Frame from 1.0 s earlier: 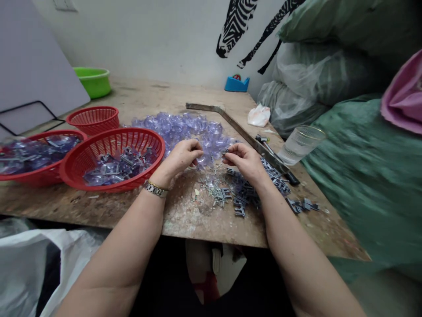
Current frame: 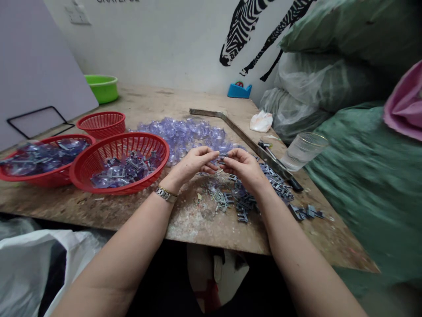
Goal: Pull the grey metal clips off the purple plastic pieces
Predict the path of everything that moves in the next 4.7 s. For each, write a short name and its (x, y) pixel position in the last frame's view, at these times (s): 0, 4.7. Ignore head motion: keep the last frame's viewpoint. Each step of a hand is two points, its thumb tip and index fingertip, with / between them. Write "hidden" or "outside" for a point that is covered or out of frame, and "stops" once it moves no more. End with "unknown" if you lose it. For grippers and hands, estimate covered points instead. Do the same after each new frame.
translucent purple plastic piece: (218, 158) (222, 166)
left hand: (222, 153)/(214, 159) (233, 160)/(225, 162)
right hand: (221, 159)/(228, 158) (222, 159)/(222, 163)

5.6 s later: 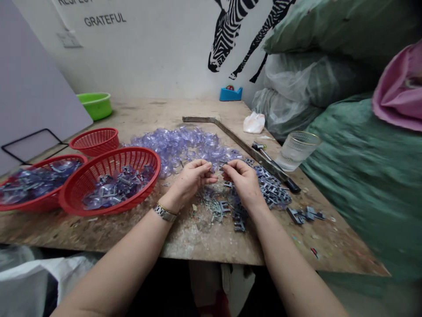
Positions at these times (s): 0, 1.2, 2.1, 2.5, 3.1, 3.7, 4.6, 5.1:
grey metal clip: (222, 168) (219, 170) (218, 168) (220, 166) (222, 168) (223, 164) (249, 162) hidden
left hand: (216, 164)/(209, 169) (218, 171)/(214, 177) (216, 170)/(215, 174) (221, 168)/(216, 174) (225, 170)/(218, 178) (222, 168)/(218, 174) (216, 163)/(215, 164) (225, 184)/(228, 185)
right hand: (222, 165)/(226, 170) (221, 169)/(223, 175) (215, 170)/(215, 168) (219, 169)/(217, 168) (222, 168)/(222, 171) (220, 169)/(222, 160) (252, 164)/(247, 165) (243, 172)/(239, 173)

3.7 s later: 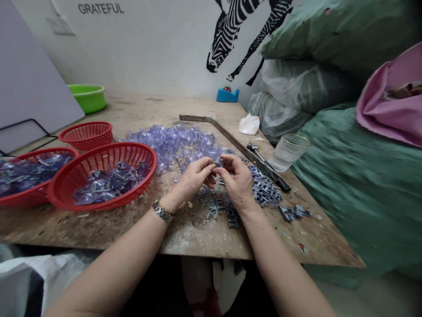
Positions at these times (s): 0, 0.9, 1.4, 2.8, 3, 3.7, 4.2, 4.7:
grey metal clip: (220, 162) (244, 162) hidden hidden hidden hidden hidden hidden
translucent purple plastic piece: hidden hidden hidden (219, 174) (219, 175) (222, 168) stops
grey metal clip: hidden hidden (235, 172) (221, 172) (223, 172) (229, 164) (232, 161) (227, 164)
left hand: (219, 166)/(214, 172) (213, 160)/(212, 162) (220, 182)/(223, 184) (221, 172)/(218, 173) (222, 171)/(219, 173) (225, 177)/(224, 169) (220, 170)/(215, 163) (219, 169)/(213, 166)
right hand: (216, 166)/(219, 158) (246, 164)/(242, 165) (238, 171)/(234, 172) (220, 175)/(213, 170) (221, 173)/(217, 174) (225, 164)/(227, 165) (226, 163)/(229, 163) (223, 166)/(222, 165)

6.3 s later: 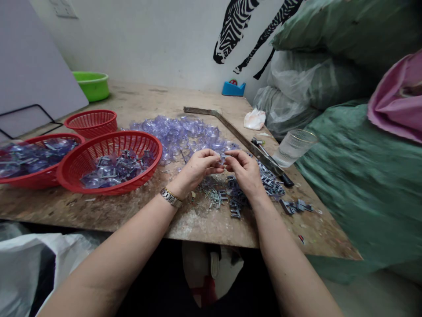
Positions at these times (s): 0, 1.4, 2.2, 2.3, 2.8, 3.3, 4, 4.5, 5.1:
right hand: (226, 156)/(224, 156) (224, 159)/(229, 161) (226, 157)/(230, 160) (226, 157)/(230, 159) (226, 157)/(229, 161) (227, 160)/(228, 164) (222, 160)/(224, 154) (220, 162)/(219, 158) (223, 160)/(222, 160)

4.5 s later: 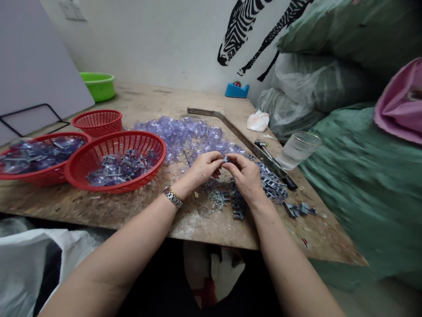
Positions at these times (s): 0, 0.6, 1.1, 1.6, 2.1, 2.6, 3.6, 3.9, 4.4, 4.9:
left hand: (222, 163)/(222, 167) (224, 161)/(222, 166) (232, 161)/(225, 166) (227, 160)/(225, 164) (227, 162)/(223, 167) (225, 161)/(224, 166) (140, 117)/(170, 116) (193, 127)/(196, 132) (217, 161)/(218, 164) (224, 170)/(226, 172)
right hand: (223, 163)/(222, 159) (227, 161)/(226, 161) (230, 159)/(230, 160) (228, 160)/(233, 156) (228, 161)/(233, 161) (229, 160)/(234, 158) (231, 158)/(232, 155) (230, 160)/(231, 157) (237, 158)/(235, 158) (238, 160)/(236, 161)

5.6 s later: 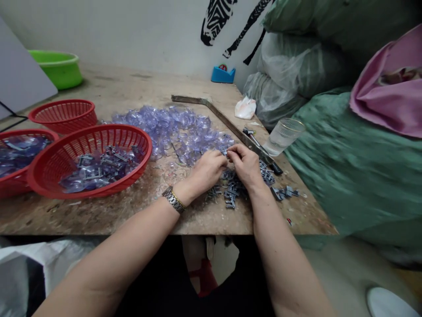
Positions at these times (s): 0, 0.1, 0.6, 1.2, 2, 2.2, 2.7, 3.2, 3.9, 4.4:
left hand: (223, 166)/(226, 171) (220, 162)/(223, 164) (218, 155)/(214, 154) (215, 157)/(214, 160) (213, 155)/(211, 158) (214, 156)/(212, 159) (213, 153)/(209, 156) (210, 154)/(208, 157) stops
right hand: (229, 152)/(227, 155) (229, 152)/(227, 153) (220, 158)/(219, 156) (226, 160)/(226, 161) (230, 159)/(228, 159) (232, 161)/(234, 156) (216, 168)/(221, 155) (213, 170)/(219, 159) (237, 168)/(244, 159) (218, 167)/(221, 157)

